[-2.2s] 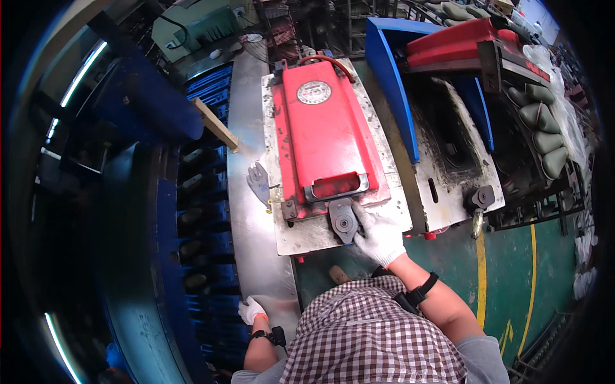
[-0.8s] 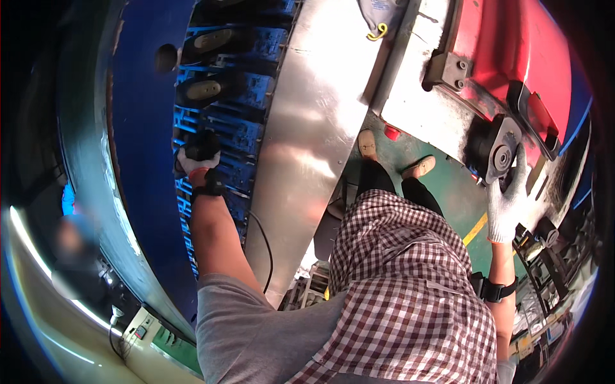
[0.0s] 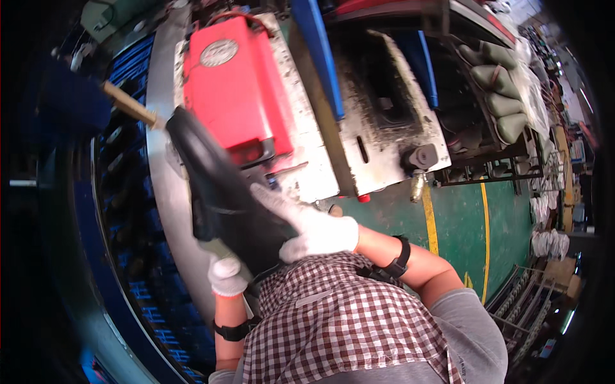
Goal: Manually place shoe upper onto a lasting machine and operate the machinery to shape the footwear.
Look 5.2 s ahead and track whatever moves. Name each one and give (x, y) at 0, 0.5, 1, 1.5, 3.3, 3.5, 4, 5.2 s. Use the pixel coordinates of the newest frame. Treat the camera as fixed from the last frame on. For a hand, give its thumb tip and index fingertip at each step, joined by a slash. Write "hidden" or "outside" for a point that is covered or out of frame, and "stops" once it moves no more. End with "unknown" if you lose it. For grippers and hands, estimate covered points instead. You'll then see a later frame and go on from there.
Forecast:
black-soled olive rubber shoe: (226, 197) (381, 81) (378, 66) hidden hidden hidden hidden hidden
red press lid with handle: (234, 91) (234, 91) (234, 91) (234, 91) (216, 102) stops
red press lid with handle: (423, 12) (423, 12) outside (409, 47) (381, 69) stops
left hand: (234, 265)/(233, 211) (345, 54)/(281, 5) outside (459, 48)/(461, 20) (259, 171)/(244, 171) stops
right hand: (284, 245)/(266, 178) (378, 97)/(390, 71) (368, 97)/(377, 72) (423, 162)/(425, 159) (423, 143)/(424, 147) stops

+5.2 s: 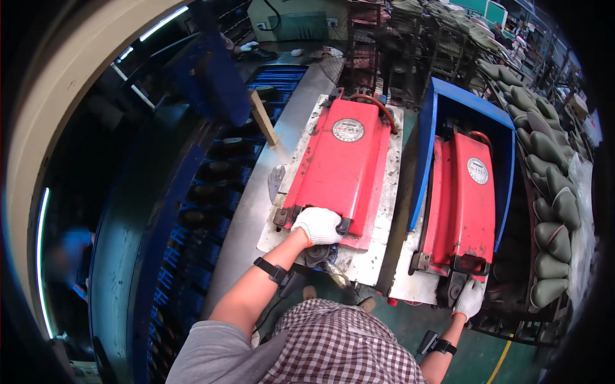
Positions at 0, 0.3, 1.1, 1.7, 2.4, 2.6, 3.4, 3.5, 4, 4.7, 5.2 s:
black-soled olive rubber shoe: hidden hidden hidden hidden hidden hidden hidden hidden (334, 196) (266, 221) (213, 246)
red press lid with handle: (338, 166) (341, 167) (340, 167) (339, 166) (339, 167) (340, 166) (337, 170) (336, 169) (345, 159) (326, 127) (326, 127)
metal latch with brass-colored lever: (324, 261) (324, 261) (324, 261) (324, 261) (324, 261) (324, 261) (319, 260) (319, 260) (310, 260) stops
left hand: (341, 238)/(331, 230) (342, 237)/(331, 230) (340, 236)/(331, 231) (339, 235)/(332, 231) (340, 237)/(331, 230) (342, 238)/(332, 229) (347, 238)/(338, 228) (347, 237)/(338, 227) (331, 157)/(333, 117) (246, 231)/(267, 220) (198, 231)/(203, 232)
right hand: (472, 279)/(474, 282) (473, 279)/(472, 283) (472, 278)/(472, 283) (472, 278)/(472, 283) (487, 281)/(481, 281) (412, 271)/(407, 268) (299, 262)/(290, 277) (294, 257)/(284, 269) (324, 209)/(344, 188) (278, 243)/(285, 223) (318, 237)/(320, 223)

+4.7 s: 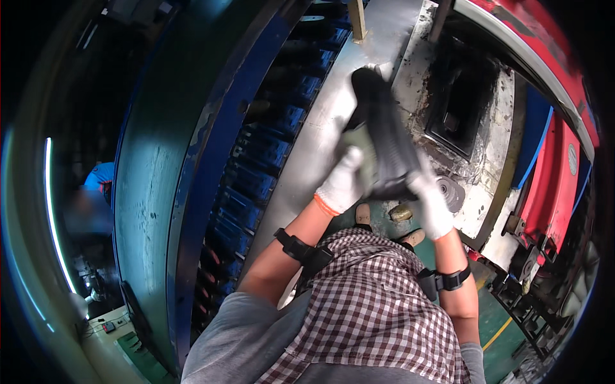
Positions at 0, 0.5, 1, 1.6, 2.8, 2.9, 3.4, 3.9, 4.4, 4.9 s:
black-soled olive rubber shoe: (380, 136) (268, 157) (248, 140) (248, 140) hidden hidden hidden hidden hidden hidden
black-soled olive rubber shoe: hidden hidden hidden (228, 180) (454, 97) (462, 98) (461, 98) hidden hidden hidden
red press lid with handle: (533, 43) (533, 43) (533, 43) (533, 43) (533, 43) (533, 43) (548, 73) (502, 101) (464, 93) (475, 94)
metal latch with brass-colored lever: (437, 199) (437, 199) (437, 199) (437, 199) (437, 199) (437, 199) (437, 199) (437, 199) (434, 201) (454, 197)
left hand: (355, 149)/(374, 134) (249, 138)/(255, 140) (247, 161)/(245, 164) (211, 174)/(222, 172) (385, 95)/(342, 41) (399, 60)/outside unknown
right hand: (406, 175)/(405, 144) (437, 170)/(443, 153) (438, 171)/(442, 156) (440, 174)/(441, 168) (450, 120)/(466, 98) (454, 106)/(473, 89) (439, 117)/(460, 96) (431, 231)/(426, 228) (402, 203)/(389, 200) (513, 253)/(515, 246)

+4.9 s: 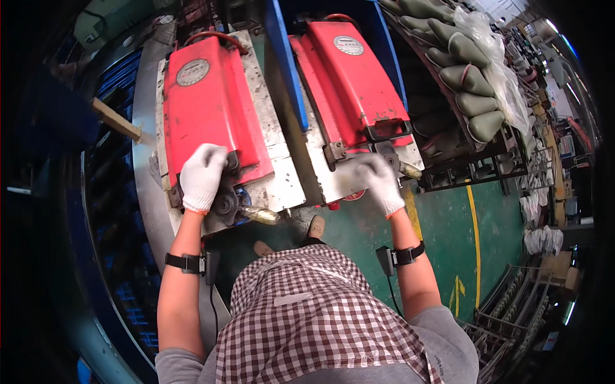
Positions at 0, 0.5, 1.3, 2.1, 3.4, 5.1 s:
black-soled olive rubber shoe: hidden hidden (356, 98) (182, 252) (137, 276) hidden
red press lid with handle: (351, 82) (351, 82) (411, 15) (300, 41) stops
metal latch with brass-colored lever: (394, 161) (384, 175) (384, 170) stops
left hand: (223, 148)/(222, 152) (345, 167)/(349, 151) (392, 29)/outside (181, 267)/(185, 254) (198, 213)/(184, 203) (249, 228)/(246, 227)
right hand: (359, 168)/(358, 161) (376, 203)/(383, 203) (357, 103)/(366, 87) (255, 222)/(236, 201) (263, 200)/(262, 184) (224, 257)/(214, 252)

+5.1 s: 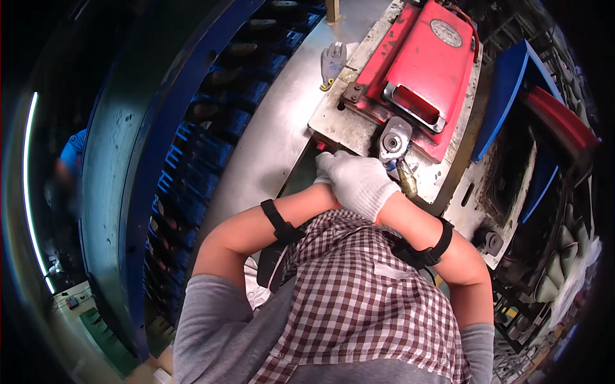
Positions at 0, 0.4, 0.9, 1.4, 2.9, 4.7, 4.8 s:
left hand: (357, 173)/(353, 169) (361, 175)/(363, 162) (366, 182)/(367, 171) (372, 185)/(372, 174) (372, 194)/(369, 184) (184, 164)/(194, 165) (187, 167)/(196, 167)
right hand: (331, 175)/(326, 162) (339, 176)/(337, 153) (339, 184)/(335, 174) (332, 185)/(328, 170) (336, 190)/(331, 179) (409, 173)/(408, 159) (409, 173)/(408, 159)

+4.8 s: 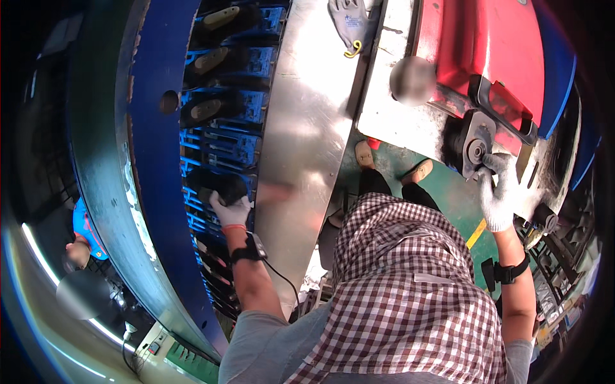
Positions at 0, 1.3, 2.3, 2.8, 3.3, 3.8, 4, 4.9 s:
black-soled olive rubber shoe: (218, 185) (576, 143) hidden hidden hidden hidden hidden hidden
red press lid with handle: (490, 58) (490, 58) (490, 58) (490, 58) (490, 58) (522, 39) (506, 28) (526, 52)
red press lid with handle: hidden hidden hidden (582, 160) (580, 152) (579, 146) stops
right hand: (486, 170)/(487, 158) (569, 152)/(580, 140) (552, 219)/(552, 216) (529, 227)/(522, 227) (531, 220)/(527, 219) (466, 169)/(460, 162) (438, 159)/(442, 142) (437, 139)/(443, 122)

